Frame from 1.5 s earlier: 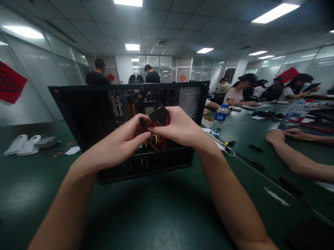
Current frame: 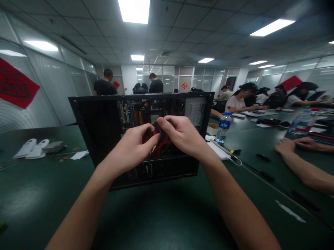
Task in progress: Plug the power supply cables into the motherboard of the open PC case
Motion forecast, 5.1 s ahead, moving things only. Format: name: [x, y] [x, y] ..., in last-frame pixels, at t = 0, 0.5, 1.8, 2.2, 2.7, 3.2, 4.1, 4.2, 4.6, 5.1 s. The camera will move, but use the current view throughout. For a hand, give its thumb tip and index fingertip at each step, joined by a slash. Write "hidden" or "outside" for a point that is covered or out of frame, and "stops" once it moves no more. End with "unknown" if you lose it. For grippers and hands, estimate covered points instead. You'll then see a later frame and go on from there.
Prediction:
multicolored power cable bundle with black connector: [162, 137] [159, 138] [161, 132] [164, 131] [158, 134] [159, 132] [152, 134] [155, 135] [158, 133] [163, 132]
left hand: [162, 137]/[157, 143] [159, 140]/[162, 139] [158, 136]/[154, 142] [161, 135]/[161, 140] [151, 137]/[152, 140] [157, 136]/[157, 139] [155, 135]/[155, 139] [156, 137]/[156, 141] [161, 140]/[158, 148] [164, 136]/[159, 140]
right hand: [156, 122]/[161, 135] [151, 125]/[164, 138] [160, 112]/[167, 132] [162, 111]/[170, 131] [159, 113]/[164, 135] [160, 114]/[168, 133] [150, 123]/[161, 138] [152, 120]/[165, 138] [157, 114]/[166, 136] [163, 110]/[170, 133]

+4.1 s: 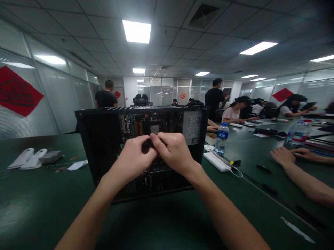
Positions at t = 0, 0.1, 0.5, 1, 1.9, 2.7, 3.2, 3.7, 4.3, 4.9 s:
multicolored power cable bundle with black connector: [153, 147] [156, 147] [158, 146] [164, 144] [162, 146] [160, 148] [159, 148] [160, 147] [158, 150] [158, 148]
left hand: [156, 147]/[156, 151] [157, 149]/[157, 153] [161, 153]/[159, 160] [164, 149]/[159, 153] [165, 150]/[163, 150] [162, 153]/[161, 153] [160, 155]/[161, 155] [163, 153]/[162, 153] [161, 156]/[157, 160] [161, 154]/[160, 156]
right hand: [151, 136]/[162, 151] [154, 134]/[165, 150] [159, 128]/[167, 148] [164, 125]/[170, 146] [161, 127]/[169, 148] [159, 131]/[167, 149] [158, 132]/[167, 149] [160, 131]/[169, 149] [156, 135]/[168, 152] [156, 133]/[168, 151]

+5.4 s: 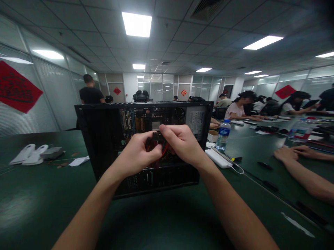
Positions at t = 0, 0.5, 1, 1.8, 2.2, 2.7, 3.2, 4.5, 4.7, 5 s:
left hand: [162, 148]/[163, 149] [162, 152]/[161, 155] [163, 146]/[162, 152] [165, 150]/[162, 155] [161, 156]/[160, 158] [165, 152]/[164, 155] [165, 151]/[161, 155] [168, 151]/[168, 155] [168, 152]/[167, 155] [168, 152]/[166, 154]
right hand: [159, 128]/[169, 145] [157, 130]/[168, 147] [160, 126]/[169, 145] [161, 130]/[171, 147] [158, 134]/[170, 149] [160, 130]/[169, 147] [159, 130]/[169, 147] [168, 125]/[169, 146] [165, 129]/[169, 148] [162, 130]/[168, 148]

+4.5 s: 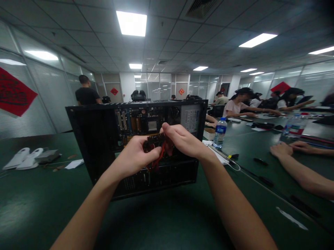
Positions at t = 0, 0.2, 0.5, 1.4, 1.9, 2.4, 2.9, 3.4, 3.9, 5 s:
multicolored power cable bundle with black connector: [159, 144] [159, 145] [157, 145] [151, 143] [167, 134] [169, 134] [156, 140] [155, 137] [151, 149] [152, 152]
left hand: [163, 151]/[163, 155] [162, 152]/[162, 155] [163, 152]/[161, 154] [158, 144]/[155, 130] [141, 146]/[149, 132] [142, 148]/[147, 145] [146, 143]/[150, 133] [145, 140]/[146, 129] [147, 143]/[151, 139] [147, 149]/[151, 149]
right hand: [161, 124]/[164, 146] [158, 129]/[163, 148] [156, 130]/[163, 148] [151, 131]/[158, 144] [171, 113]/[177, 128] [173, 113]/[176, 127] [157, 125]/[157, 136] [165, 130]/[150, 129] [158, 142]/[155, 142] [159, 148]/[157, 147]

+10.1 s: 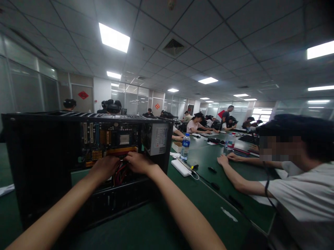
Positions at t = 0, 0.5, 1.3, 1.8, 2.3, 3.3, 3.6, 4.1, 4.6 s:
multicolored power cable bundle with black connector: [121, 169] [123, 170] [124, 169] [124, 168] [120, 172] [121, 172] [122, 172] [123, 173] [125, 174]
left hand: [119, 162]/[119, 166] [119, 164]/[121, 167] [119, 164]/[121, 167] [121, 168]/[116, 170] [119, 175]/[120, 175] [115, 166]/[111, 176] [118, 169]/[117, 174] [120, 167]/[120, 174] [122, 169]/[121, 175]
right hand: [129, 164]/[125, 162] [131, 162]/[128, 163] [131, 161]/[129, 163] [130, 156]/[127, 154] [119, 167]/[118, 173] [124, 187]/[122, 189] [125, 188]/[123, 191] [123, 184]/[126, 185] [125, 182]/[124, 181]

